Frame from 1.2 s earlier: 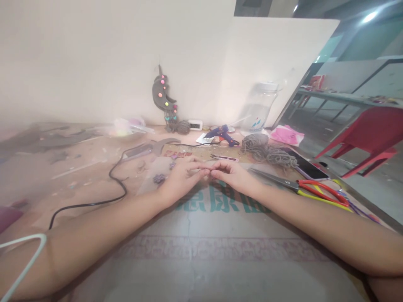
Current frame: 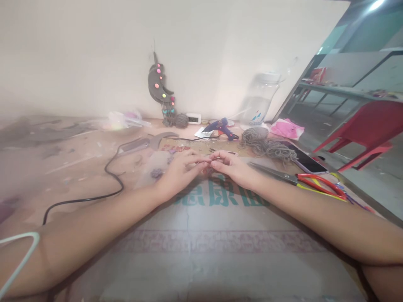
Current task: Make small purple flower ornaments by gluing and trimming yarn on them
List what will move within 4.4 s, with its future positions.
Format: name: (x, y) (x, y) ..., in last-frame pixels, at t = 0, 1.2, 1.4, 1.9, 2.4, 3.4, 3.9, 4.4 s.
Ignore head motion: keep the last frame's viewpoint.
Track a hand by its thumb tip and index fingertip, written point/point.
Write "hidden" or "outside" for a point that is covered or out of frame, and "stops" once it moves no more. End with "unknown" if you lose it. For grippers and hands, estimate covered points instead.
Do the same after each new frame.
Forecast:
small grey yarn coil: (208, 164) (208, 168) (207, 166) (194, 165) (197, 171) (197, 158) stops
left hand: (206, 164)/(211, 163) (207, 167)/(204, 169) (207, 167)/(205, 170) (198, 168)/(197, 167) (196, 175)/(196, 173) (197, 159)/(194, 161) (199, 158)/(198, 160) (199, 159)/(199, 162)
right hand: (209, 165)/(208, 163) (209, 163)/(211, 171) (209, 165)/(206, 165) (209, 167)/(210, 169) (211, 166)/(208, 168) (215, 174)/(213, 168) (217, 171)/(213, 168) (219, 173)/(211, 169)

